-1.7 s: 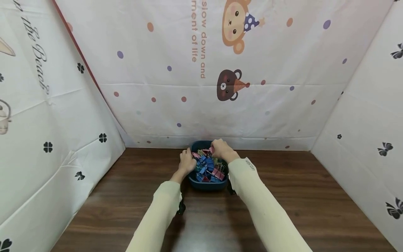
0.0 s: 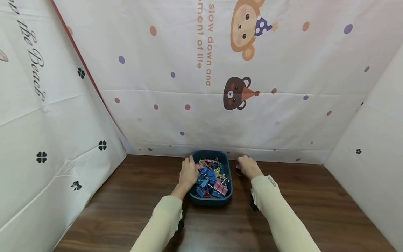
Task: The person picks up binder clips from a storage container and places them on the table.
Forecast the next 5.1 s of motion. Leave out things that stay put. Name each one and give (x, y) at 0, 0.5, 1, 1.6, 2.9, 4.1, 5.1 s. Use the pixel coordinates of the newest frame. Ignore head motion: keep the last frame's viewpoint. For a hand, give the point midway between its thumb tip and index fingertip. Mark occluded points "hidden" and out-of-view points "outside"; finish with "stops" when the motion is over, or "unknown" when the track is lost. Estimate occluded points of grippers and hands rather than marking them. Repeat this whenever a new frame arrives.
blue binder clip: (211, 175) (211, 175) (211, 175) (211, 175) hidden (212, 168) (249, 157)
right hand: (242, 168) (242, 168) (241, 161) (227, 160) (211, 177) (215, 170) (252, 154)

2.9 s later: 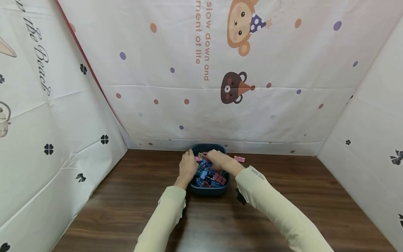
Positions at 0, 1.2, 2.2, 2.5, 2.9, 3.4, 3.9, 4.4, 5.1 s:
pink binder clip: (239, 159) (239, 159) (239, 159) (239, 159) (239, 159) (239, 159) (231, 157) stops
blue binder clip: hidden (211, 160) (246, 149) (254, 156) (253, 162) (248, 161) (242, 159) stops
right hand: (210, 169) (213, 162) (248, 147) (259, 154) (260, 160) (254, 160) (250, 156) (241, 146) (208, 159)

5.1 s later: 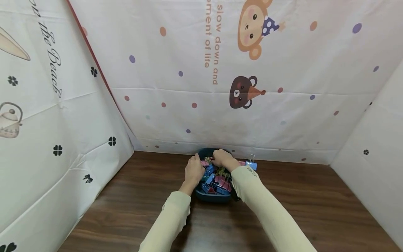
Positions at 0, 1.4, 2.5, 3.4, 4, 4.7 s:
pink binder clip: hidden (213, 159) (262, 155) (260, 164) (263, 165) (263, 165)
right hand: (215, 164) (215, 162) (262, 157) (262, 167) (263, 156) (225, 171)

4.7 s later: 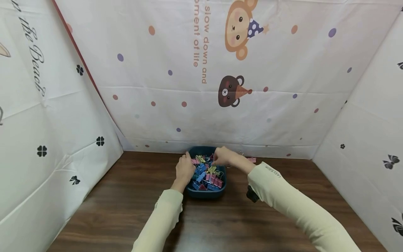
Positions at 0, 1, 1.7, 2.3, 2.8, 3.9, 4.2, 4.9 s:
pink binder clip: (217, 182) hidden (209, 166) (236, 145) (262, 151) (259, 163) stops
right hand: (215, 167) (215, 186) (212, 171) (236, 149) (264, 153) (264, 165) (263, 164) (264, 159)

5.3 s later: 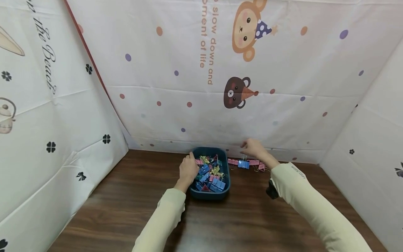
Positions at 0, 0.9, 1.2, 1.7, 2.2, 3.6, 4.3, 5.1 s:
blue binder clip: (219, 184) hidden hidden (222, 178) (227, 168) (235, 170) stops
right hand: (242, 151) (217, 187) (217, 186) (219, 178) (227, 166) (237, 167) (221, 159) (205, 172)

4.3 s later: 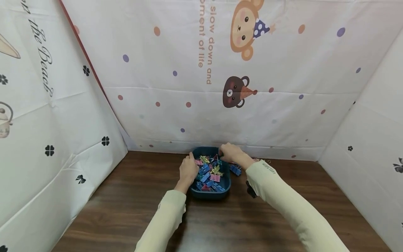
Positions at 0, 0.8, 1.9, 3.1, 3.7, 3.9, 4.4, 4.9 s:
blue binder clip: (205, 169) hidden hidden (205, 166) (207, 161) (212, 156) (234, 155) (250, 167)
right hand: (221, 159) (205, 171) unknown

